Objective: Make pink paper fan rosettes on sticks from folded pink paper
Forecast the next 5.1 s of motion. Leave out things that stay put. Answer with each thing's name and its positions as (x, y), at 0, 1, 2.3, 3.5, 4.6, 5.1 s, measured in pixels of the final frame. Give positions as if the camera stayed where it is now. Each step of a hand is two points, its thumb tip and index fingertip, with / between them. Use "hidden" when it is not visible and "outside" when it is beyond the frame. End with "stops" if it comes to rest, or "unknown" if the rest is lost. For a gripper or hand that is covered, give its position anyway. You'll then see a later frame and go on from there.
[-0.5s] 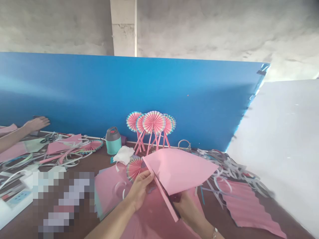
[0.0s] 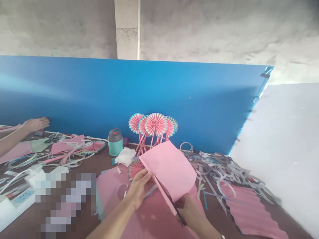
pink paper sheet: (170, 169) (174, 171) (183, 175) (185, 176) (186, 178) (188, 179)
folded pink paper stick: (159, 188) (161, 189) (165, 196) (165, 198) (167, 201) (169, 205)
left hand: (153, 171)/(157, 170) (153, 172)/(157, 171) (160, 178)/(164, 172) (160, 181)/(164, 175) (154, 173)/(158, 169) (156, 175)/(159, 171)
right hand: (171, 210)/(174, 209) (169, 208)/(169, 207) (167, 205)/(163, 199) (169, 206)/(169, 208) (168, 203)/(165, 197) (169, 199)/(167, 203)

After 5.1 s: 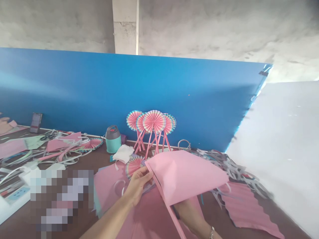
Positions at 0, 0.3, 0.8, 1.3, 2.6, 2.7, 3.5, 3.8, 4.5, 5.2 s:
pink paper sheet: (185, 175) (186, 173) (181, 171) (176, 170) (186, 165) (196, 167) (238, 185) (240, 217) stops
folded pink paper stick: (165, 200) (165, 202) (166, 202) (165, 201) (165, 208) (166, 207) (158, 188) (162, 184) (166, 178) (170, 177)
black-handled scissors: (176, 213) (176, 213) (173, 208) (170, 203) (169, 192) (184, 186) (191, 184) stops
pleated pink paper fan: (134, 167) (134, 167) (134, 167) (134, 167) (134, 167) (134, 167) (134, 167) (134, 167) (140, 170) (141, 172)
left hand: (154, 172)/(157, 168) (156, 175)/(159, 171) (151, 169)/(155, 166) (153, 170)/(156, 168) (158, 177)/(158, 180) (154, 174)/(154, 172) (154, 173)/(153, 176) (158, 179)/(157, 181) (139, 165)/(139, 160) (134, 177)/(139, 164)
right hand: (166, 195)/(164, 199) (168, 200)/(168, 205) (167, 195)/(165, 189) (165, 200)/(164, 199) (164, 191)/(166, 190) (180, 173)/(182, 176) (193, 185)/(194, 179) (170, 184)/(169, 192) (168, 178)/(171, 191) (171, 176)/(170, 185)

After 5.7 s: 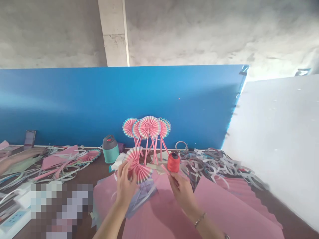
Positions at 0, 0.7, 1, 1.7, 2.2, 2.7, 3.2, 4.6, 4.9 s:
folded pink paper stick: (171, 177) (171, 178) (180, 188) (177, 192) (179, 192) (179, 196) stops
pleated pink paper fan: (138, 165) (146, 169) (141, 180) (136, 179) stops
white tape roll: hidden hidden hidden hidden (195, 165) (195, 161) (191, 164) (163, 174) (163, 176)
left hand: (131, 172)/(132, 162) (138, 174)/(138, 165) (133, 181)/(139, 169) (157, 193)/(161, 194) (157, 194)/(161, 196) (157, 193)/(162, 190) (156, 189)/(160, 186) (153, 183)/(156, 183) (152, 182)/(153, 184)
right hand: (171, 177)/(170, 183) (171, 179)/(166, 178) (171, 187)/(164, 186) (167, 195)/(161, 193) (201, 177)/(194, 169) (196, 169)/(194, 168) (190, 165)/(189, 159) (164, 190)/(161, 190) (167, 187)/(162, 188)

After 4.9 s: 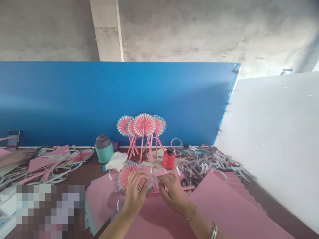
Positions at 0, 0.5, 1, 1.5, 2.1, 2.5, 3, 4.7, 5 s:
pleated pink paper fan: (131, 177) (131, 177) (131, 172) (127, 164) (155, 185) (147, 190) (149, 184) (149, 174) (149, 175)
white tape roll: (159, 173) (164, 173) (168, 168) (170, 166) (177, 164) (166, 166) (164, 171) (163, 177) (162, 180)
left hand: (147, 180)/(148, 182) (144, 177)/(145, 173) (136, 178)/(136, 181) (123, 174)/(127, 168) (149, 193)/(146, 188) (143, 184)/(138, 179) (146, 178)/(144, 174) (141, 173)/(143, 163) (140, 173)/(141, 164)
right hand: (162, 183)/(157, 185) (164, 179)/(158, 179) (168, 176)/(163, 176) (169, 173)/(166, 174) (169, 183)/(168, 176) (164, 184)/(159, 180) (164, 182)/(160, 177) (166, 179)/(162, 178) (160, 179)/(158, 181)

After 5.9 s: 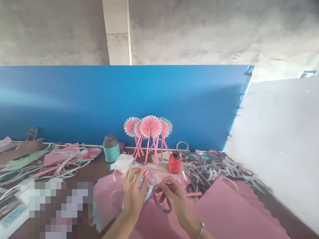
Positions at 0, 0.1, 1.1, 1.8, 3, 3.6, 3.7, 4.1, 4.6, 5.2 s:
pleated pink paper fan: (153, 178) (153, 179) (152, 180) (154, 181) (158, 182) stops
white tape roll: (162, 198) (162, 197) (166, 196) (169, 206) (170, 204) (170, 205) (170, 205) (172, 204) (172, 204) (176, 204)
left hand: (145, 176)/(147, 169) (149, 178)/(152, 172) (145, 173)/(145, 173) (150, 174)/(152, 175) (154, 178)/(156, 179) (155, 178)/(157, 178) (155, 178)/(157, 179) (154, 176)/(155, 177) (152, 178)/(154, 178) (152, 176)/(154, 176)
right hand: (161, 180)/(164, 188) (160, 181)/(162, 188) (163, 182)/(165, 190) (161, 184)/(165, 190) (163, 184)/(166, 190) (165, 186)/(165, 190) (164, 186)/(165, 191) (160, 185)/(159, 187) (161, 188)/(160, 178) (161, 185)/(164, 179)

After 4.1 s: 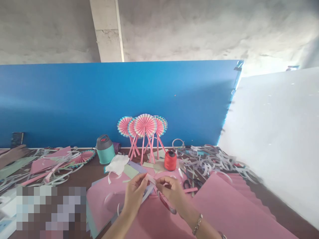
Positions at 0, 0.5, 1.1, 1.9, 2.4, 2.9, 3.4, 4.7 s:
pleated pink paper fan: (152, 181) (152, 180) (153, 180) (153, 181) (152, 181) (147, 178) (146, 179) (136, 174)
white tape roll: (168, 202) (169, 202) (173, 201) (173, 204) (170, 206) (165, 200) (161, 194) (170, 182)
left hand: (150, 176)/(151, 177) (148, 177)/(150, 177) (147, 176)/(149, 176) (147, 175)/(149, 177) (146, 175)/(149, 172) (151, 179)/(151, 177) (150, 179)/(149, 173) (138, 173)/(142, 177)
right hand: (156, 184)/(155, 187) (158, 187)/(156, 177) (157, 184)/(160, 178) (157, 186)/(160, 182) (155, 187)/(156, 184) (155, 186)/(158, 180) (154, 184)/(159, 195) (163, 174)/(166, 187)

